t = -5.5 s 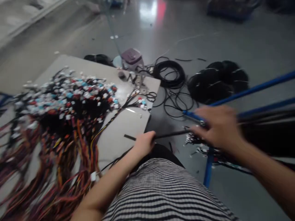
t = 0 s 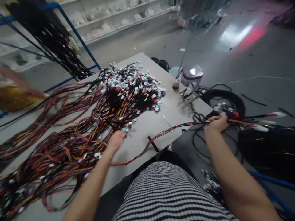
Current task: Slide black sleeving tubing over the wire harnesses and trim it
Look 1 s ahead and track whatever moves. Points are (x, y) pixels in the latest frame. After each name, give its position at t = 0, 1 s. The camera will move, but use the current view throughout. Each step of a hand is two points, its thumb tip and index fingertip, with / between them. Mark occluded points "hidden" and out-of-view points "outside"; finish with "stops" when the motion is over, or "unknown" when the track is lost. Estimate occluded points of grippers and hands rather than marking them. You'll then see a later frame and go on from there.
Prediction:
wire harness with connectors: (177, 127) (184, 95)
left hand: (124, 131)/(128, 134) (184, 97)/(184, 97)
right hand: (220, 116)/(220, 118) (184, 98)/(184, 101)

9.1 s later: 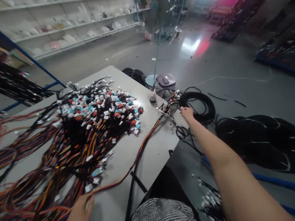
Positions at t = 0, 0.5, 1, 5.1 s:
wire harness with connectors: (147, 136) (173, 102) (173, 102) outside
black sleeving tubing: (187, 107) (209, 93) (214, 117) hidden
left hand: (92, 199)/(95, 197) (196, 100)/(194, 93) (211, 103)/(208, 103) outside
right hand: (181, 108)/(181, 110) (212, 81)/(210, 86) (253, 83)/(248, 85) unknown

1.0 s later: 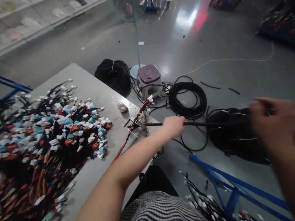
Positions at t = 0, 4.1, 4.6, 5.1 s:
wire harness with connectors: (130, 132) outside outside (98, 186)
black sleeving tubing: (196, 124) hidden (167, 109) (167, 109)
left hand: (183, 123)/(181, 122) outside outside (69, 211)/(73, 205)

